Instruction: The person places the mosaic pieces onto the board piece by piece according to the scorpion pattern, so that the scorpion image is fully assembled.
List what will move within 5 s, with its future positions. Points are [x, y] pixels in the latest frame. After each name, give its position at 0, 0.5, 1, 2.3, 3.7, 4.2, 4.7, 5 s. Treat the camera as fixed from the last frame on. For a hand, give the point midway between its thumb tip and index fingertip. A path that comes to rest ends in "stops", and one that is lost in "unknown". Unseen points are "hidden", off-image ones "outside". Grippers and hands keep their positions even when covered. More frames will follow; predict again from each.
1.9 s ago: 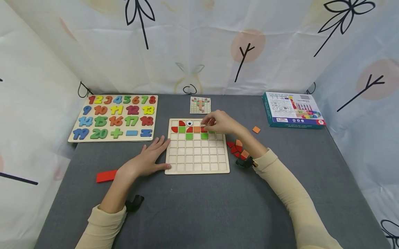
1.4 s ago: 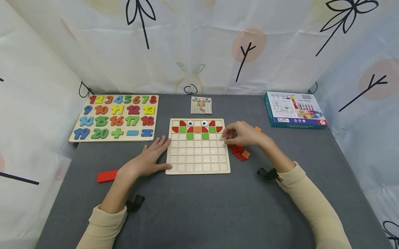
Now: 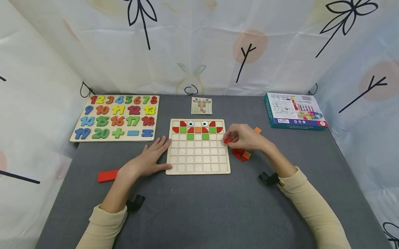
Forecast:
red quarter-circle tile: [228, 140] [216, 139] [207, 138] [205, 143] stops
red quarter-circle tile: [235, 151] [235, 151] [235, 151] [235, 151] [235, 150] [235, 149] [225, 141] [212, 141]
right hand: [226, 143] [213, 142] [205, 141] [205, 144] [235, 150] [235, 150] [223, 145] [211, 142]

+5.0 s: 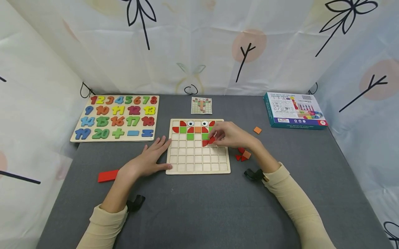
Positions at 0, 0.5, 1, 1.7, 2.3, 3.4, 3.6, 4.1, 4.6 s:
red quarter-circle tile: [211, 140] [192, 142] stops
orange square tile: [257, 130] [257, 130] [257, 130] [257, 130] hidden [252, 131] [246, 134] [234, 133] [209, 133]
right hand: [211, 142] [192, 142] [188, 143] [198, 144] [235, 136] [252, 133] [246, 133] [234, 132] [207, 135]

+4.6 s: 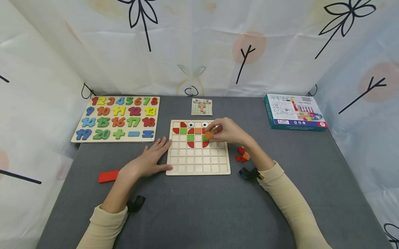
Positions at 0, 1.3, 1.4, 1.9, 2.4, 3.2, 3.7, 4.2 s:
orange square tile: [209, 134] [198, 137] stops
orange square tile: [245, 145] [245, 145] [245, 145] [245, 145] [245, 145] [214, 146] [200, 144] [198, 145]
right hand: [208, 136] [207, 139] [212, 140] [241, 145] [244, 146] [212, 148] [198, 145] [198, 146]

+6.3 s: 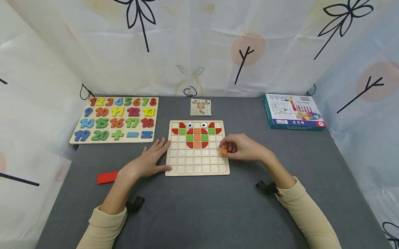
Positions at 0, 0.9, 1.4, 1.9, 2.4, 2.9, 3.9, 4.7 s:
orange square tile: [224, 151] [198, 153] stops
red quarter-circle tile: [240, 150] [240, 150] [240, 150] [240, 150] [240, 150] [229, 150] [198, 160] [198, 160]
right hand: [222, 153] [196, 154] [210, 152] [234, 152] [239, 152] [228, 153] [196, 163] [216, 158]

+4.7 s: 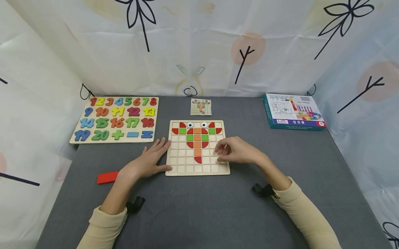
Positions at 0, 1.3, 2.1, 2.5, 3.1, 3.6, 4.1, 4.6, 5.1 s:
red triangle tile: hidden [221, 155] [206, 161] [205, 161] [205, 161] [205, 161] [205, 161] hidden hidden
red triangle tile: hidden hidden hidden hidden [244, 159] [238, 157] [213, 167] [206, 168] [205, 169]
right hand: [216, 158] [219, 158] [204, 165] [212, 161] [240, 160] [235, 160] [210, 170] [202, 171] [201, 168]

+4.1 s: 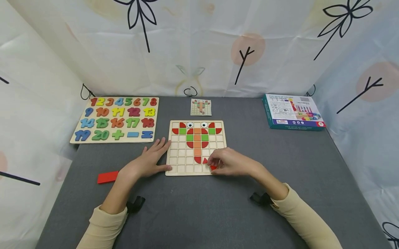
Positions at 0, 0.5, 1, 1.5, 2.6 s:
red triangle tile: [213, 167] [206, 168] stops
right hand: [210, 170] [202, 171] [201, 167] [196, 165] [204, 167]

